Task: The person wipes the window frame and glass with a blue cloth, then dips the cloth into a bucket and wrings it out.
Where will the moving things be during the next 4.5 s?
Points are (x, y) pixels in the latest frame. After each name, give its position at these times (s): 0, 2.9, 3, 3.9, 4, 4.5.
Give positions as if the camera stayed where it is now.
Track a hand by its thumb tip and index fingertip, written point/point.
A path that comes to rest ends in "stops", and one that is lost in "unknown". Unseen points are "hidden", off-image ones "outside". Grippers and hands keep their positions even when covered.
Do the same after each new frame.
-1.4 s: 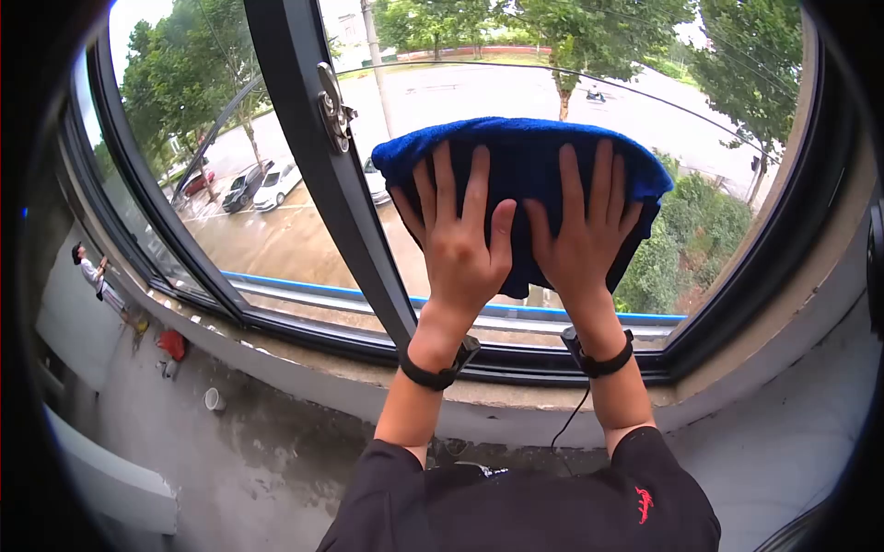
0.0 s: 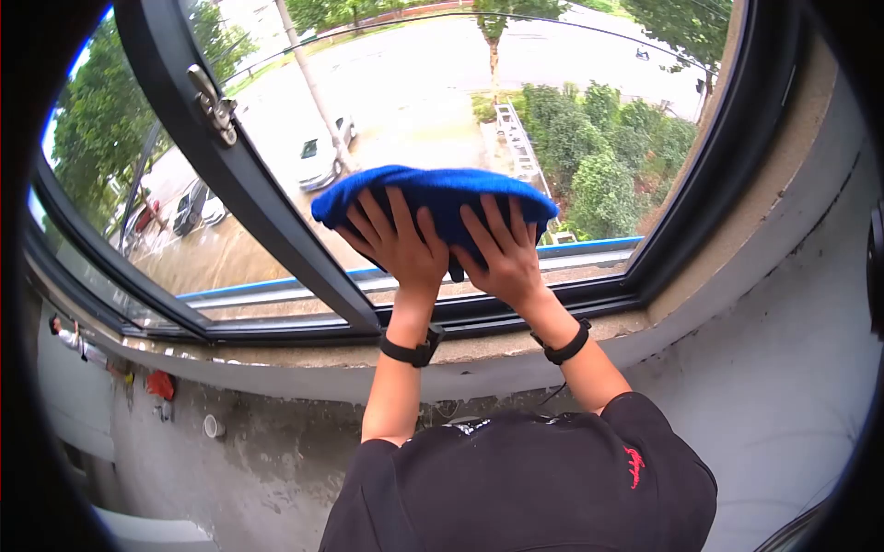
blue cloth: (439, 207) hidden hidden (597, 247) (604, 229) (567, 221)

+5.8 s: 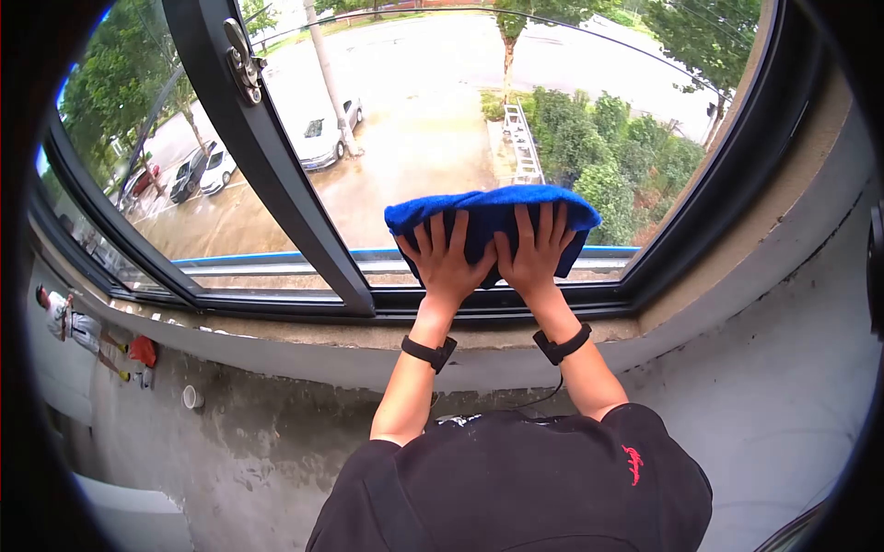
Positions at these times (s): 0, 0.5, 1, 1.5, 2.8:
blue cloth: (490, 225) (473, 64) (447, 16) (448, 240) (552, 170)
left hand: (490, 244)/(461, 211) (461, 79)/(442, 16) outside (445, 253)/(422, 231) (542, 191)/(531, 152)
right hand: (497, 234)/(515, 204) (480, 56)/(500, 7) outside (451, 249)/(453, 228) (551, 182)/(572, 150)

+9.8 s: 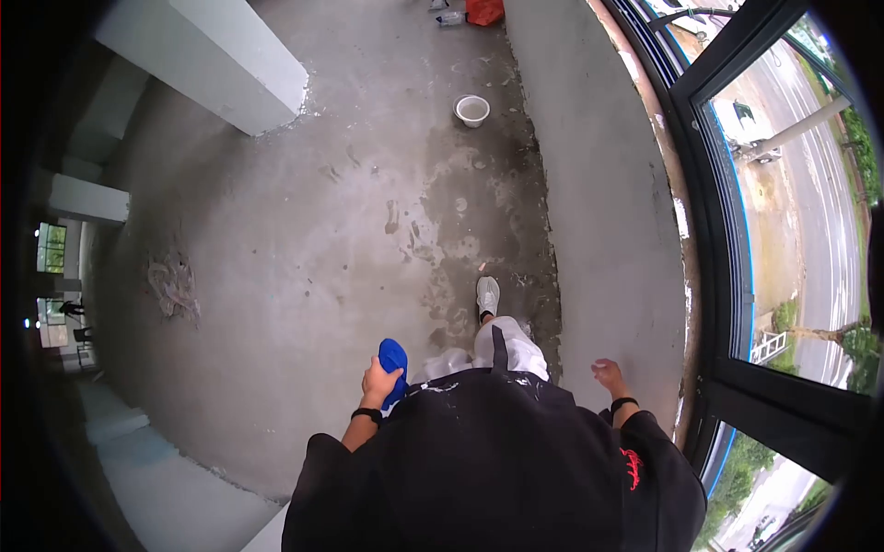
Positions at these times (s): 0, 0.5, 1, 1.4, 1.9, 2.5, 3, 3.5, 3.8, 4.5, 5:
blue cloth: (392, 370) (414, 94) (456, 34) (483, 57) (485, 104) (465, 94) (443, 74) (382, 23) (345, 25) (315, 10) outside
small white bucket: (472, 110) (472, 110) (472, 110) (472, 110) (473, 111) (470, 104) (447, 83) (380, 31) (343, 32) (312, 17) outside
left hand: (402, 372)/(378, 360) (420, 91)/(410, 88) (421, 11)/(419, 18) (438, 57)/(435, 63) (462, 103)/(455, 102) (472, 94)/(469, 100) (449, 72)/(444, 78) (375, 19)/(378, 26) (332, 21)/(338, 29) (297, 11)/(305, 15) outside
right hand: (589, 366)/(593, 360) (439, 102)/(446, 100) (456, 36)/(462, 35) (489, 59)/(494, 55) (485, 101)/(494, 104) (473, 99)/(476, 102) (520, 107)/(525, 112) (511, 49)/(513, 52) (482, 13)/(483, 17) outside outside

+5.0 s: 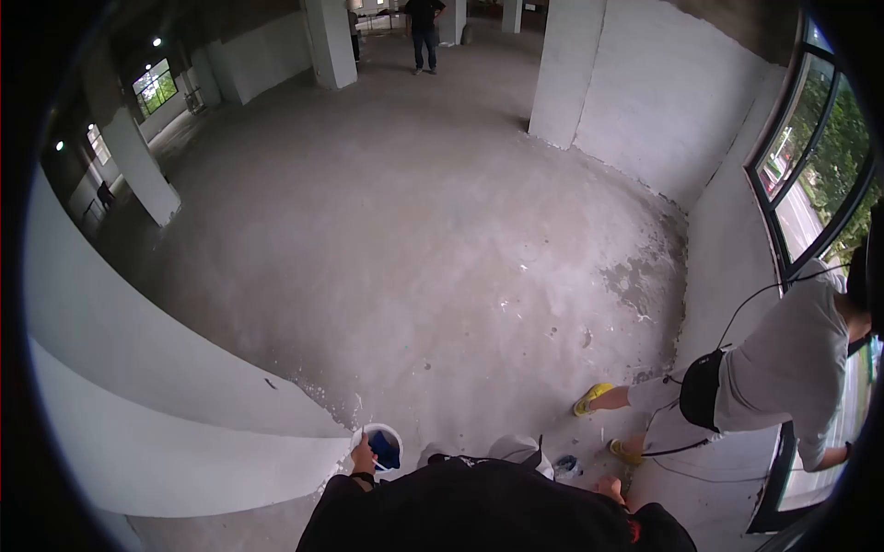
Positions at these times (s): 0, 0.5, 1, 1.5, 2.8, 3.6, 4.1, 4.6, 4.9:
blue cloth: (383, 450) (441, 272) (480, 180) (488, 126) hidden (518, 44) (551, 35) (578, 42) (591, 47)
small white bucket: (378, 448) (445, 259) (481, 170) (492, 116) (486, 57) (519, 41) (552, 34) (582, 38) (596, 42)
left hand: (360, 429)/(368, 445) (420, 254)/(425, 268) (466, 172)/(469, 178) (476, 118)/(479, 122) (483, 59)/(484, 62) (517, 42)/(516, 43) (552, 34)/(550, 34) (582, 37)/(581, 38) (595, 41)/(594, 42)
right hand: (599, 476)/(595, 479) (614, 315)/(613, 317) (598, 203)/(598, 207) (606, 168)/(607, 172) (546, 84)/(546, 87) (557, 62)/(557, 64) (557, 36)/(556, 36) (578, 43)/(580, 42) (590, 46)/(593, 48)

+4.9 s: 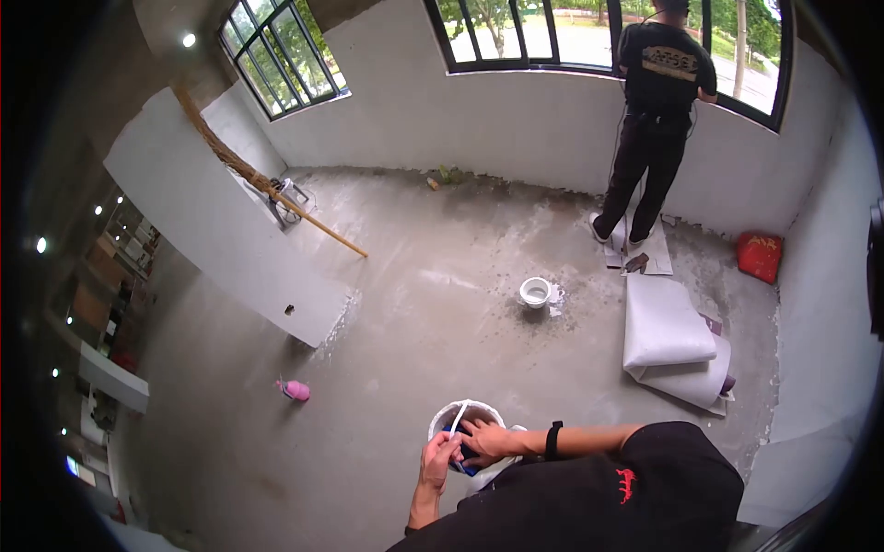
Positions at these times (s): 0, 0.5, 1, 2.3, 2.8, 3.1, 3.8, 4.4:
blue cloth: (463, 453) (384, 317) (365, 216) (323, 142) (310, 139) (301, 129) (287, 123) (268, 136)
small white bucket: (467, 435) (359, 275) (353, 188) (319, 127) (304, 126) (298, 122) (286, 123) (267, 137)
left hand: (456, 436)/(457, 441) (360, 272)/(363, 278) (353, 187)/(355, 189) (315, 128)/(317, 129) (303, 127)/(305, 127) (296, 122)/(298, 123) (284, 124)/(285, 124) (264, 137)/(264, 138)
right hand: (468, 464)/(456, 433) (385, 315)/(380, 307) (363, 214)/(361, 211) (322, 143)/(322, 140) (310, 139)/(309, 138) (302, 129)/(300, 129) (287, 120)/(288, 121) (276, 104)/(277, 102)

